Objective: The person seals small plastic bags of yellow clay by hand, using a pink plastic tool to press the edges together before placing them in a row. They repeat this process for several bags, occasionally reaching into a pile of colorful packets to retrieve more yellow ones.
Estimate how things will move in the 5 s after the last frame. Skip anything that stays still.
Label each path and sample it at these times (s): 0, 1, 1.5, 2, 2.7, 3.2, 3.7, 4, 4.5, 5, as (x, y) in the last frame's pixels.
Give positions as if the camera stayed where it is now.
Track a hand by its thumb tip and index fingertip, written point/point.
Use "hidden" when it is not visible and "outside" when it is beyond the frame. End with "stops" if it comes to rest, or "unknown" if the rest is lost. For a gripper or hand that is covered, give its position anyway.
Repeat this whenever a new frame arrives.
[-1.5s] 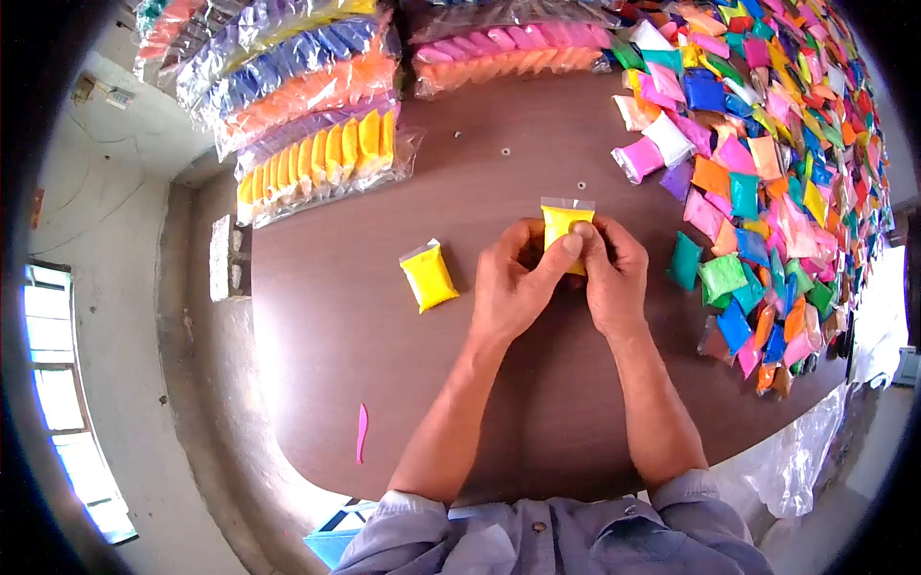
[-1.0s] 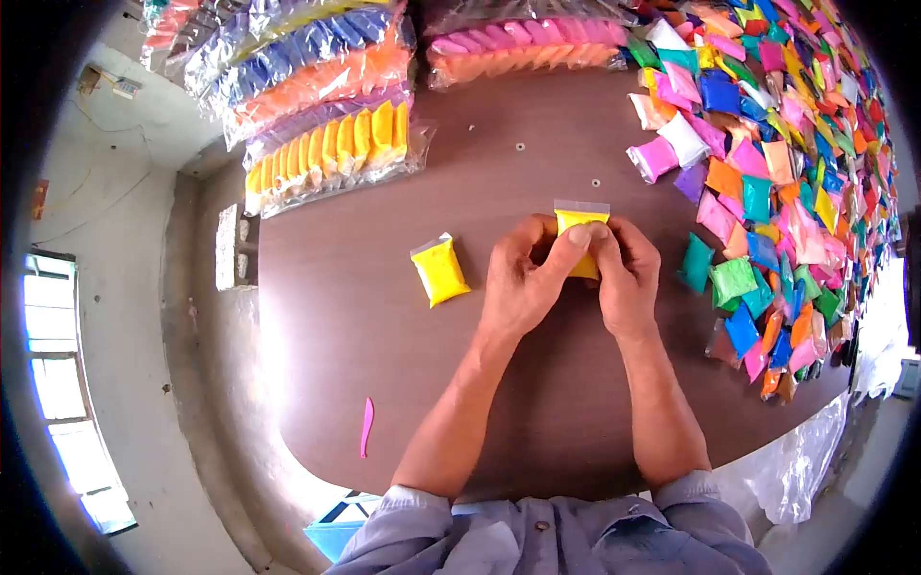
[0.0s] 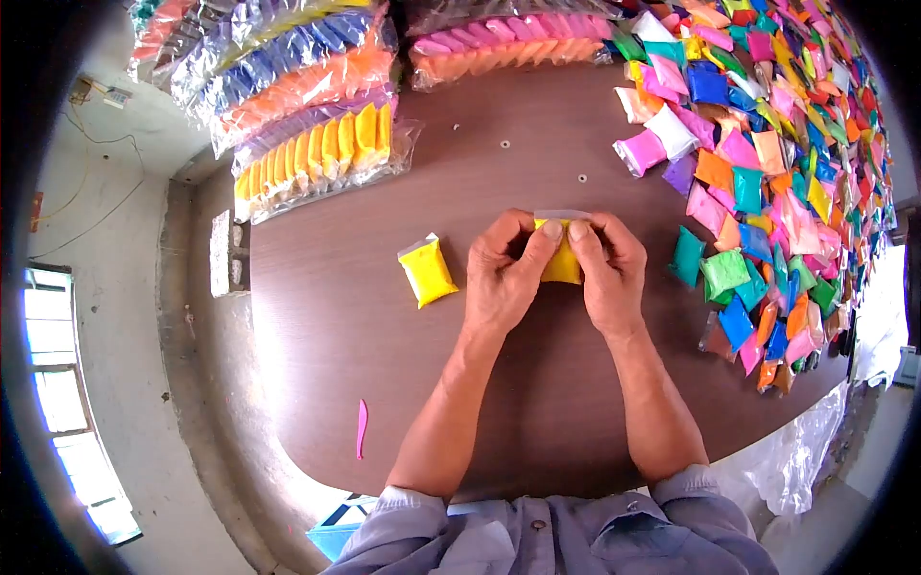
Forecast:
small bag of yellow clay: (560, 247) (556, 219) (561, 217) (553, 220) (562, 236) (562, 243) (560, 245) (571, 239) (568, 233) (570, 229)

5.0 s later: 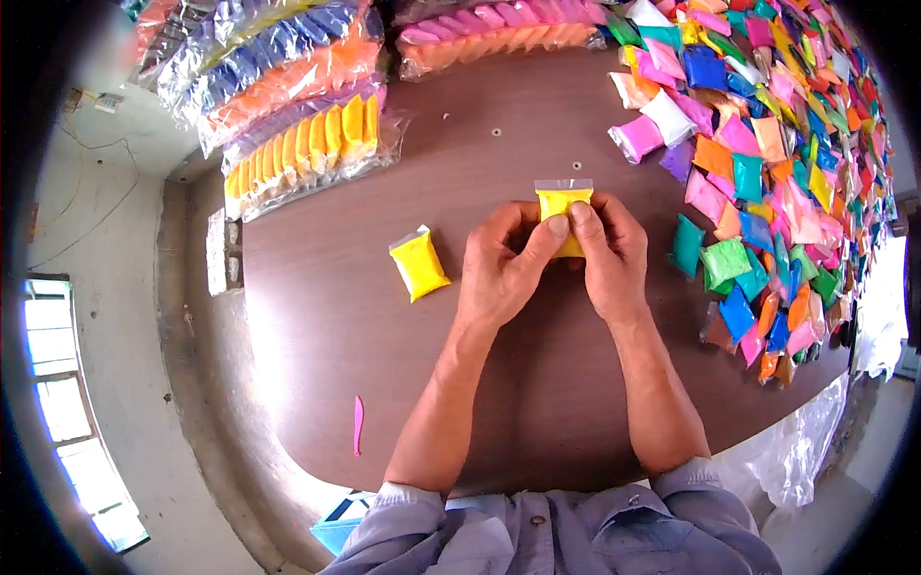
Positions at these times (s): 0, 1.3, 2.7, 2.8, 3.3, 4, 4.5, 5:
small bag of yellow clay: (564, 218) (560, 218) (563, 214) (560, 214) (553, 224) (555, 227) (557, 212) (545, 198)
left hand: (558, 223)/(547, 222) (550, 219)/(544, 216) (548, 220)/(538, 211) (544, 218)/(534, 210) (544, 215)/(534, 214) (545, 216)/(539, 220) (550, 218)/(540, 213) (543, 214)/(533, 204)

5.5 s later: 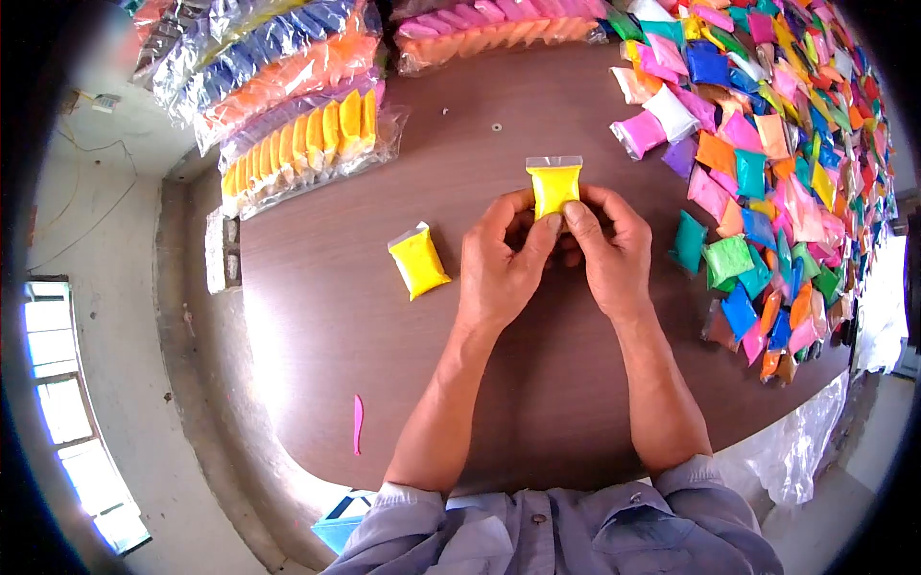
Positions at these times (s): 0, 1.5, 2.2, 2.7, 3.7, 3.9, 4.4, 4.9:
small bag of yellow clay: (555, 193) (556, 231) (560, 223) (557, 217) (546, 200) (558, 195) (557, 194) (558, 212)
left hand: (552, 217)/(537, 199) (547, 210)/(540, 220) (542, 207)/(542, 211) (548, 213)/(543, 218) (543, 213)/(533, 208) (558, 213)/(545, 200) (556, 212)/(541, 193) (550, 216)/(544, 208)

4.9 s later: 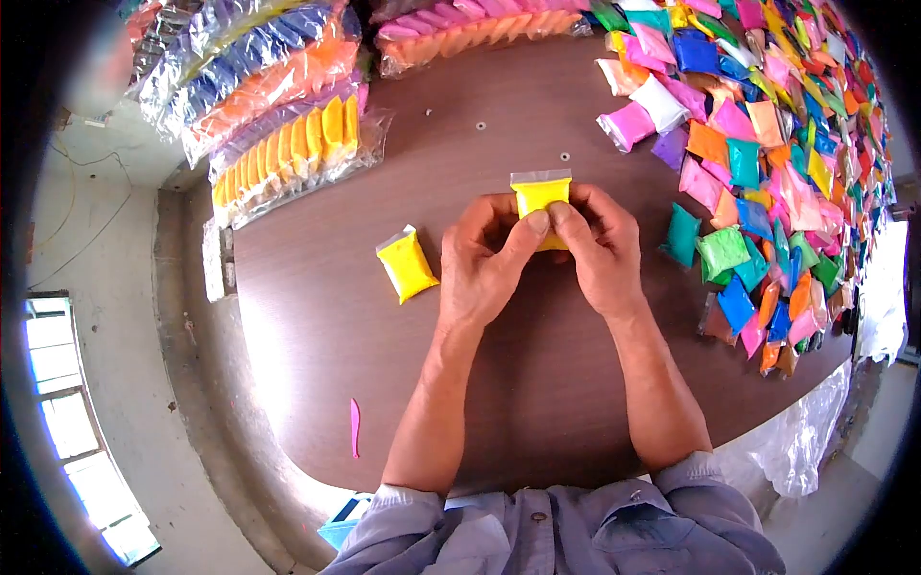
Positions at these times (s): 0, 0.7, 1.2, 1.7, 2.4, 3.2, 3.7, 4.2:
small bag of yellow clay: (543, 210) (539, 224) (539, 233) (542, 241) (520, 403) (504, 417) (503, 410) (514, 412)
left hand: (534, 214)/(529, 207) (529, 211)/(527, 217) (522, 210)/(523, 220) (540, 224)/(529, 238) (513, 419)/(508, 402) (496, 417)/(495, 412) (497, 419)/(495, 407) (511, 428)/(502, 416)
right hand: (558, 203)/(547, 197) (552, 211)/(543, 206) (552, 214)/(544, 211) (557, 217)/(548, 211) (535, 402)/(529, 391) (515, 425)/(509, 405) (509, 404)/(501, 393) (531, 407)/(523, 392)

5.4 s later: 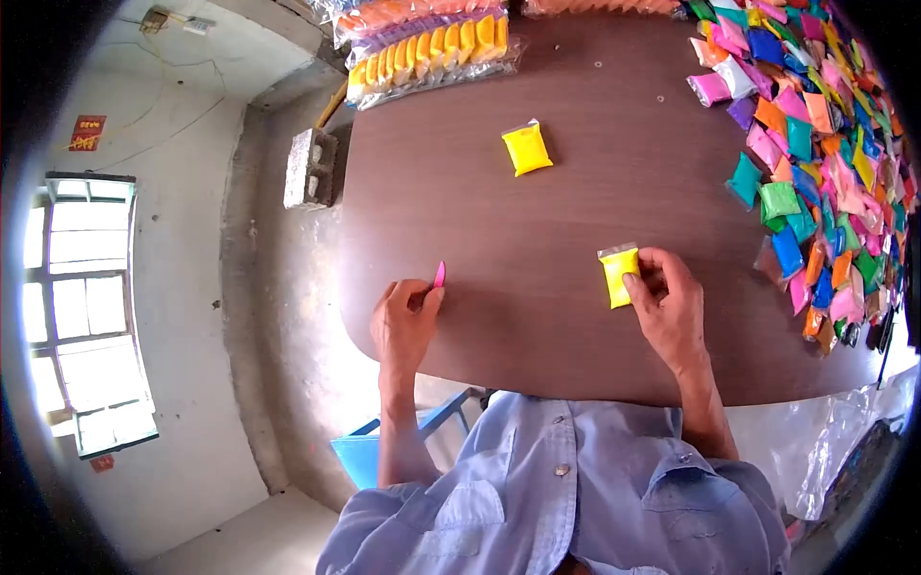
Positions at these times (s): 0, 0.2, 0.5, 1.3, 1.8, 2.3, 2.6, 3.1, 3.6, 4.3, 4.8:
pink plastic clay tool: (435, 289) (434, 290) (465, 290) (575, 267) (595, 246) (598, 259) (579, 256) (583, 260) (615, 259) (590, 258) (587, 267)
left hand: (433, 291)/(424, 286) (433, 294)/(425, 295) (461, 294)/(453, 293) (574, 271)/(579, 261) (595, 243)/(600, 235) (590, 262)/(597, 251) (575, 262)/(581, 252) (575, 267)/(583, 254) (611, 262)/(620, 251) (582, 261)/(589, 251) (575, 274)/(582, 263)
right hand: (629, 279)/(641, 254) (628, 283)/(641, 259) (613, 300)/(625, 274) (615, 300)/(622, 272) (615, 301)/(624, 273) (616, 301)/(626, 273) (617, 297)/(625, 277) stops

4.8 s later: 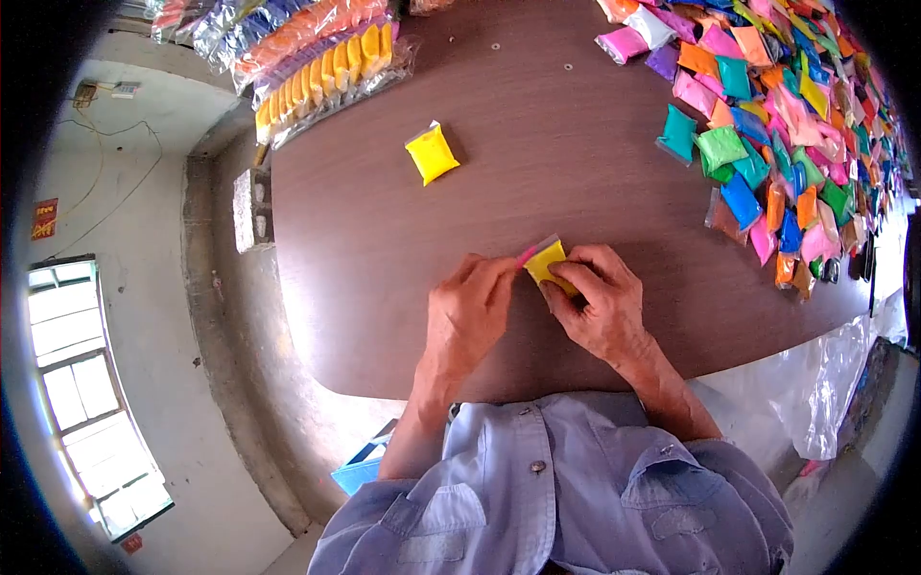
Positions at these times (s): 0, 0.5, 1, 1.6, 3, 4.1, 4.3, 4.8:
small bag of yellow clay: (551, 266) (557, 267) (554, 266) (552, 271) (553, 273) (542, 276) (541, 279) (535, 281)
pink plastic clay tool: (514, 264) (539, 269) (537, 247) (529, 275) (523, 282) (498, 292) (495, 292) (488, 292)
left hand: (500, 275)/(504, 262) (526, 274)/(533, 264) (538, 251)/(542, 244) (519, 282)/(527, 270) (513, 287)/(517, 277) (495, 300)/(498, 290) (486, 304)/(487, 294) (481, 298)/(481, 289)

